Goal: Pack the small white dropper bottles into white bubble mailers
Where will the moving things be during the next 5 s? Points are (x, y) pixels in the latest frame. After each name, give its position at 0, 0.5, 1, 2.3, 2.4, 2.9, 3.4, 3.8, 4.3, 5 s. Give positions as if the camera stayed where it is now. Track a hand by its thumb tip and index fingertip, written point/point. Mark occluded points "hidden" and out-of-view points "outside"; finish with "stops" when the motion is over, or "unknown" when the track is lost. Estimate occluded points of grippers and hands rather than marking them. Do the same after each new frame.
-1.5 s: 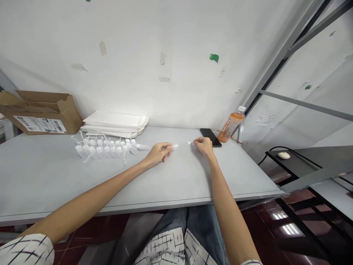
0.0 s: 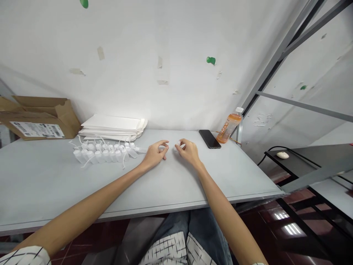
small translucent dropper bottle: (178, 149) (175, 147) (173, 143) (173, 141) (173, 141) hidden hidden hidden hidden hidden
small translucent dropper bottle: (143, 151) (143, 151) hidden (151, 148) (156, 146) (165, 143) (160, 141) (155, 140) (160, 143) (161, 144)
white nozzle cap: (137, 149) (137, 149) hidden (146, 145) (153, 142) (163, 138) (158, 136) (159, 136) (165, 142) (167, 142)
left hand: (169, 147)/(169, 142) (165, 142)/(168, 140) (158, 133)/(161, 132) (138, 120)/(143, 119) (142, 123)/(147, 121) (162, 138)/(161, 139) (162, 137)/(160, 140) (161, 138)/(159, 139) (165, 143)/(164, 140) (166, 146)/(167, 141)
right hand: (177, 145)/(177, 144) (174, 149)/(174, 140) (173, 145)/(173, 134) (149, 150)/(149, 146) (154, 148)/(154, 144) (162, 144)/(163, 141) (160, 146)/(160, 141) (168, 135)/(167, 141) (167, 136)/(172, 148) (168, 134)/(171, 145)

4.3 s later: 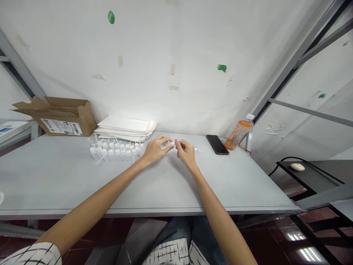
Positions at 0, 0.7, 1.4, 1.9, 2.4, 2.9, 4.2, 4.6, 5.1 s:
left hand: (173, 146)/(172, 143) (174, 149)/(175, 144) (173, 148)/(173, 146) (174, 147)/(174, 144) (174, 147)/(175, 145) (173, 147)/(174, 146) (174, 143)/(165, 152) stops
right hand: (176, 139)/(180, 151) (176, 137)/(179, 148) (173, 141)/(177, 150) (175, 139)/(178, 150) (174, 139)/(178, 150) (174, 140)/(178, 150) (173, 144)/(172, 147) (174, 146)/(171, 144) (175, 145)/(175, 146)

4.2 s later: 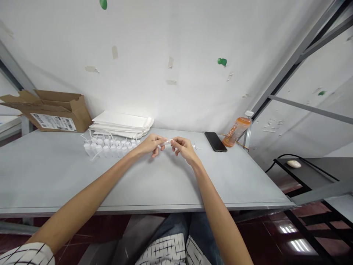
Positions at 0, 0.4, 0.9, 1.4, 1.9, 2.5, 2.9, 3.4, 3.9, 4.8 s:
small translucent dropper bottle: (165, 143) (165, 144) (166, 145) (166, 146) (166, 144) (166, 145) (166, 143) (165, 142) (167, 144) (171, 148)
white nozzle cap: (170, 142) (171, 142) (171, 144) (171, 145) (170, 143) (172, 144) (188, 139) (199, 142) (194, 149) (178, 151)
left hand: (171, 139)/(162, 148) (170, 139)/(165, 146) (171, 141)/(165, 149) (170, 141)/(164, 150) (169, 139)/(167, 148) (173, 140)/(168, 149) (171, 138)/(168, 145) (169, 139)/(169, 143) (171, 141)/(170, 146) (174, 150)/(174, 148)
right hand: (170, 140)/(169, 144) (171, 142)/(169, 141) (172, 141)/(172, 143) (171, 142)/(171, 147) (172, 141)/(172, 142) (171, 143)/(171, 138) (187, 131)/(187, 135) (198, 141)/(199, 140) (191, 150)/(191, 149) (177, 152)/(177, 155)

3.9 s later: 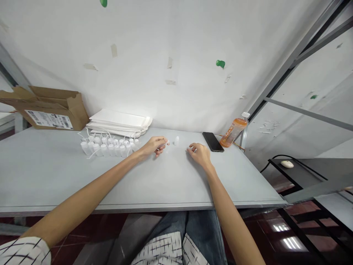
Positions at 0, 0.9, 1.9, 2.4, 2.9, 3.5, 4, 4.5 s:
small translucent dropper bottle: (165, 143) (170, 147) (174, 149) stops
white nozzle cap: (191, 149) (176, 151) (181, 151) (177, 148) (176, 150) (176, 150) (176, 151) (183, 147)
left hand: (169, 141)/(168, 145) (172, 149)/(172, 147) (174, 149)/(176, 149) (174, 150)/(174, 147) (175, 151)/(175, 148) (176, 151)/(177, 148) (175, 151)/(177, 148) (176, 150)/(176, 145)
right hand: (189, 150)/(188, 148) (175, 151)/(175, 155) (183, 151)/(181, 153) (177, 150)/(173, 146) (178, 150)/(174, 150) (177, 152)/(175, 152) (178, 154)/(174, 151) (184, 147)/(181, 146)

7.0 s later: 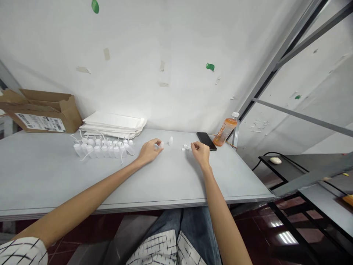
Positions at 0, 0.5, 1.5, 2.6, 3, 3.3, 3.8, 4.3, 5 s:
small translucent dropper bottle: (160, 146) (165, 141) stops
small translucent dropper bottle: (130, 150) (130, 150) hidden (135, 149) (143, 143) (150, 137) (149, 143) (155, 151) (152, 150)
white nozzle cap: (127, 146) (127, 146) hidden (132, 143) (141, 137) (150, 131) (149, 138) (158, 149) (155, 149)
left hand: (163, 148)/(162, 145) (166, 145)/(164, 144) (143, 128)/(145, 126) (116, 119)/(120, 118) (135, 133)/(139, 134) (138, 133)/(141, 134) (150, 141)/(148, 143) (157, 155)/(157, 154) (156, 152)/(155, 154)
right hand: (193, 144)/(190, 147) (189, 146)/(187, 149) (179, 148)/(178, 152) (135, 153)/(138, 151) (141, 147)/(143, 147) (149, 141)/(150, 143) (151, 149)/(151, 150) (158, 144)/(165, 155) (154, 145)/(160, 154)

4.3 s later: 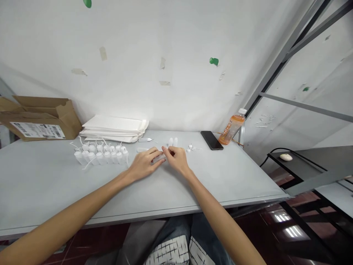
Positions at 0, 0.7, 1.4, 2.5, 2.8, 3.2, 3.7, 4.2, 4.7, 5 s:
white nozzle cap: (164, 153) (162, 153) (163, 151) (192, 153) (193, 154) (193, 152) (191, 149) stops
left hand: (163, 158)/(163, 157) (162, 156)/(161, 158) (163, 150)/(162, 154) (164, 152)/(163, 153) (165, 153)/(164, 154) (166, 154)/(165, 156) stops
right hand: (163, 147)/(171, 158) (159, 148)/(166, 157) (161, 152)/(160, 152) (191, 154)/(191, 153) (191, 155)/(192, 153) (189, 152)/(194, 153) (189, 148)/(192, 152) (188, 147)/(190, 155) (168, 152)/(167, 147) (168, 153)/(166, 153)

